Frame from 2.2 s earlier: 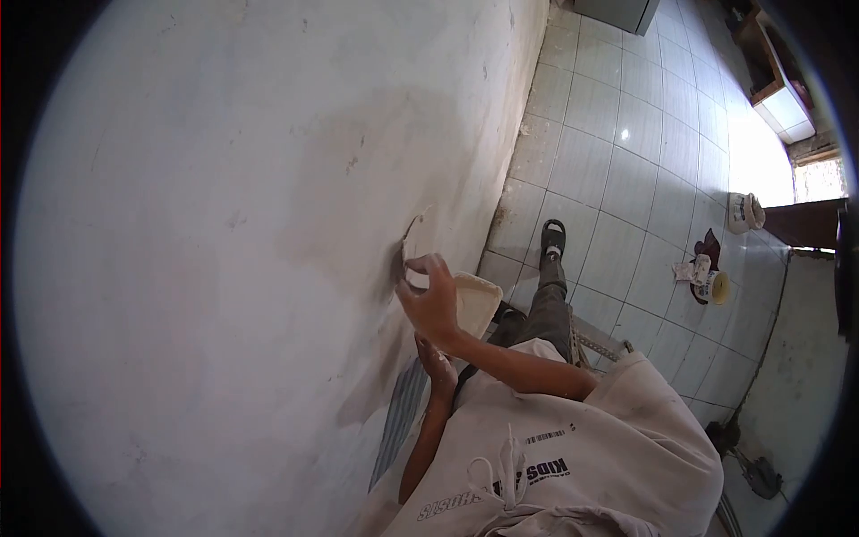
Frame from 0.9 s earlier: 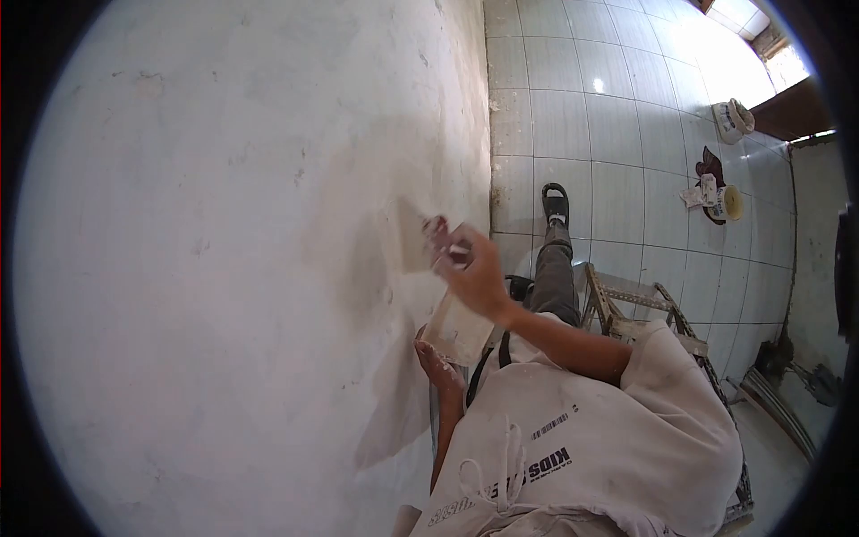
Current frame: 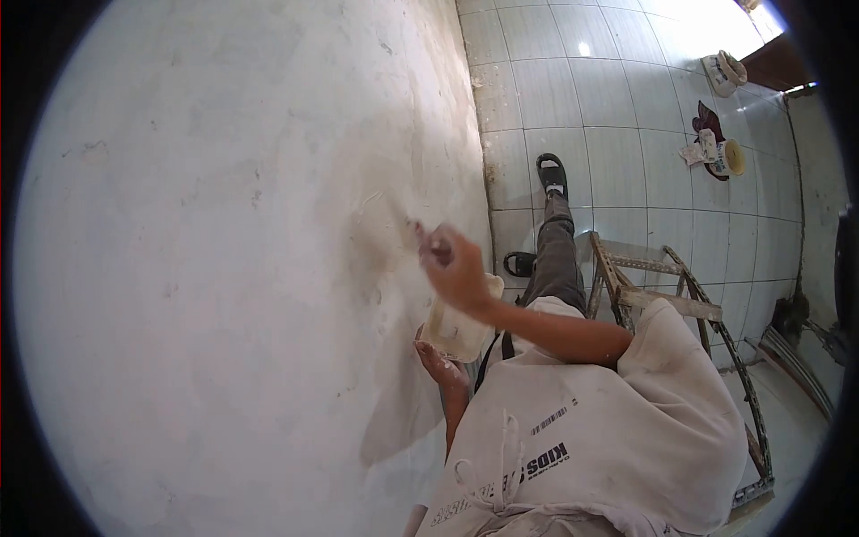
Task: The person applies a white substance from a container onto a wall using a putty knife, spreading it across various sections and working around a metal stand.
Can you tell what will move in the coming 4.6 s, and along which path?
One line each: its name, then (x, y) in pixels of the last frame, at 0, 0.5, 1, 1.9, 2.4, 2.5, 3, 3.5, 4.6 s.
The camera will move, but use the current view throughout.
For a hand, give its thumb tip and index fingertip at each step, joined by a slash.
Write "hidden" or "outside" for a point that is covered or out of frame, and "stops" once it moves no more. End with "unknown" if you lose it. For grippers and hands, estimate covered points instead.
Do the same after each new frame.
cream plastic putty tray: (460, 322) (455, 330) (452, 329) (449, 327) (449, 312) (442, 306) (443, 312) (546, 294) (598, 270)
red-handled putty knife: (408, 226) (389, 232) (401, 197) (381, 230) (425, 299) (417, 288) (422, 272) (524, 240) (561, 189)
left hand: (420, 345)/(425, 328) (412, 359)/(423, 342) (410, 361)/(418, 344) (408, 362)/(420, 344) (429, 353)/(437, 337) (434, 351)/(442, 334) (489, 350)/(483, 336) (612, 326)/(593, 314) (682, 294)/(654, 294)
right hand: (423, 253)/(433, 250) (414, 258)/(417, 254) (420, 224)/(427, 226) (396, 253)/(391, 243) (439, 284)/(430, 278) (426, 274)/(419, 269) (413, 267)/(417, 261) (515, 236)/(509, 237) (555, 185)/(549, 190)

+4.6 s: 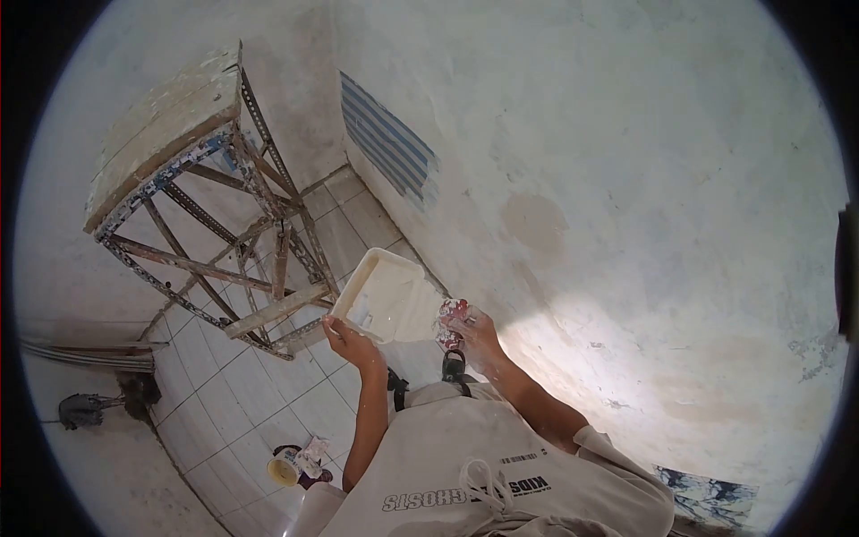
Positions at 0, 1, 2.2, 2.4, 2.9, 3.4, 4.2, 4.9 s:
cream plastic putty tray: (384, 295) (387, 282) (376, 286) (382, 288) (396, 297) (353, 285) (330, 311) (395, 284)
red-handled putty knife: (440, 320) (457, 285) (450, 304) (441, 284) (437, 310) (500, 298) (544, 236) (532, 227)
left hand: (325, 319)/(333, 309) (334, 292)/(342, 286) (326, 305)/(338, 296) (338, 306)/(346, 299) (346, 321)/(362, 311) (309, 318)/(314, 308) (284, 328)/(291, 324) (354, 288)/(358, 289)
right hand: (446, 318)/(445, 315) (465, 295)/(472, 296) (473, 321)/(469, 323) (465, 289)/(466, 285) (456, 315)/(458, 316) (504, 309)/(507, 307) (530, 243)/(531, 242) (521, 242)/(520, 243)

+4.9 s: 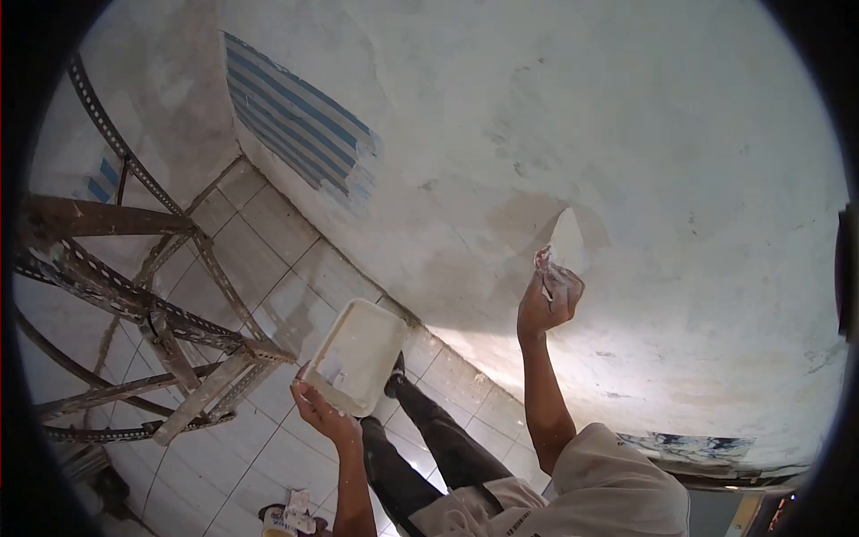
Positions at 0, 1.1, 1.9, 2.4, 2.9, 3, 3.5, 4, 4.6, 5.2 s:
cream plastic putty tray: (356, 357) (418, 391) (418, 400) (423, 400) (427, 397) (425, 400) (430, 400) (432, 400) (431, 407) (448, 413)
red-handled putty knife: (560, 244) (519, 280) (514, 281) (550, 309) (558, 302) (563, 312) (499, 247) (562, 243) (566, 213) (585, 257)
left hand: (299, 388)/(301, 373) (387, 415)/(392, 400) (389, 427)/(395, 409) (390, 426)/(396, 409) (395, 422)/(402, 406) (393, 423)/(400, 407) (397, 424)/(405, 409) (399, 422)/(406, 410) (398, 430)/(403, 416) (409, 434)/(417, 415)
right hand: (541, 266)/(546, 271) (545, 284)/(526, 286) (537, 292)/(522, 291) (568, 317)/(554, 313) (573, 313)/(560, 309) (578, 324)/(563, 319) (523, 263)/(520, 263) (587, 258)/(587, 261) (597, 214)/(583, 219) (603, 282)/(606, 283)

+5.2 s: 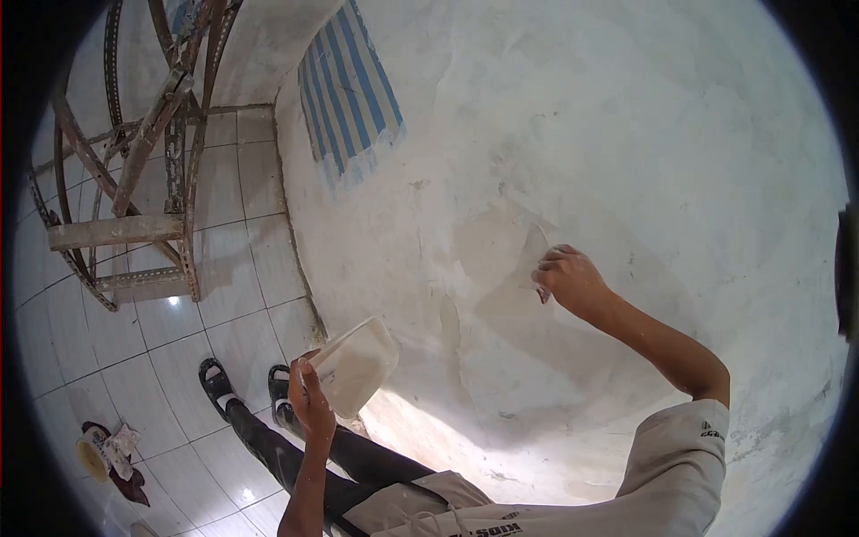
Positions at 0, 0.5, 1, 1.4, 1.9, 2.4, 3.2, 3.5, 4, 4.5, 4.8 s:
cream plastic putty tray: (353, 367) (351, 373) (351, 370) (362, 365) (362, 362) (396, 345) (340, 297) (342, 309) (318, 321) (265, 297) (252, 272)
red-handled putty knife: (538, 260) (517, 227) (563, 268) (437, 367) (481, 351) (488, 322) (396, 349) (398, 314) (460, 303) (499, 244) (312, 399)
left hand: (303, 366)/(317, 359) (301, 370)/(314, 363) (299, 368)/(314, 363) (291, 365)/(308, 356) (273, 325)/(286, 323) (320, 252)/(324, 259) (244, 213)/(254, 223) (243, 217)/(261, 227) (204, 236)/(224, 240) (133, 248)/(177, 251) (115, 243)/(151, 235)
right hand: (547, 289)/(550, 288) (525, 248)/(525, 248) (587, 283)/(575, 281) (458, 379)/(466, 359) (502, 374)/(509, 326) (520, 340)/(518, 302) (445, 360)/(407, 343) (466, 329)/(440, 306) (501, 321)/(496, 281) (536, 287)/(531, 253) (398, 416)/(384, 423)

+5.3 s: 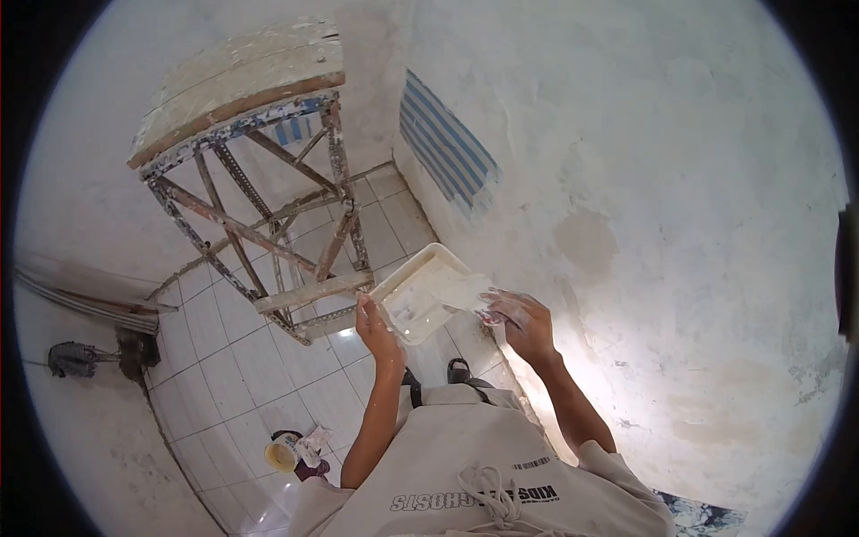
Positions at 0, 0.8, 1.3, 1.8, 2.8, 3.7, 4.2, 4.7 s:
cream plastic putty tray: (421, 293) (377, 311) (379, 312) (379, 310) (375, 324) (401, 323) (413, 327) (419, 334)
red-handled putty knife: (472, 297) (471, 254) (450, 289) (422, 325) (422, 325) (435, 336) (434, 342) (432, 362)
left hand: (363, 299)/(372, 289) (324, 329)/(340, 318) (329, 327)/(345, 315) (336, 328)/(352, 317) (334, 340)/(347, 326) (362, 334)/(374, 322) (370, 330)/(386, 323) (367, 327)/(385, 323)
right hand: (503, 311)/(495, 308) (488, 260)/(492, 244) (465, 279)/(456, 246) (436, 316)/(428, 287) (433, 316)/(421, 288) (447, 325)/(435, 295) (455, 338)/(433, 318) (462, 355)/(435, 349)

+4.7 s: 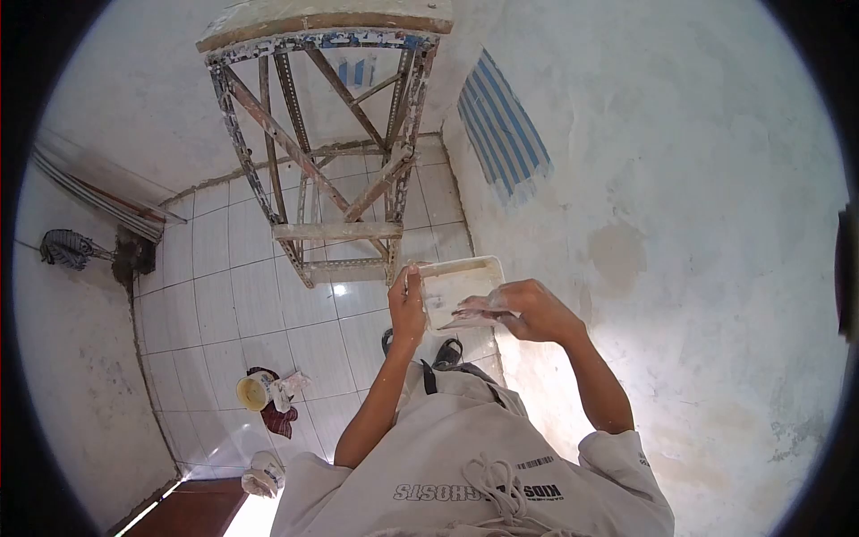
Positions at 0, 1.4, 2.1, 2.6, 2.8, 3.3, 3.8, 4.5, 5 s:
cream plastic putty tray: (460, 289) (508, 230) (475, 191) (467, 205) (467, 206) (468, 213) (463, 218) (469, 219) (473, 219)
red-handled putty knife: (474, 317) (566, 222) (543, 216) (565, 189) (548, 206) (565, 194) (567, 197) (571, 193) (559, 210)
left hand: (411, 267)/(426, 270) (468, 207)/(477, 212) (448, 171)/(449, 176) (443, 180)/(440, 187) (443, 181)/(444, 190) (441, 190)/(442, 197) (440, 196)/(436, 202) (442, 196)/(441, 203) (447, 196)/(449, 203)
right hand: (504, 317)/(481, 303) (576, 228)/(578, 213) (544, 221)/(546, 221) (566, 194)/(568, 196) (548, 208)/(551, 210) (563, 201)/(564, 201) (570, 202)/(570, 203) (574, 202)/(575, 201) (560, 217)/(562, 217)

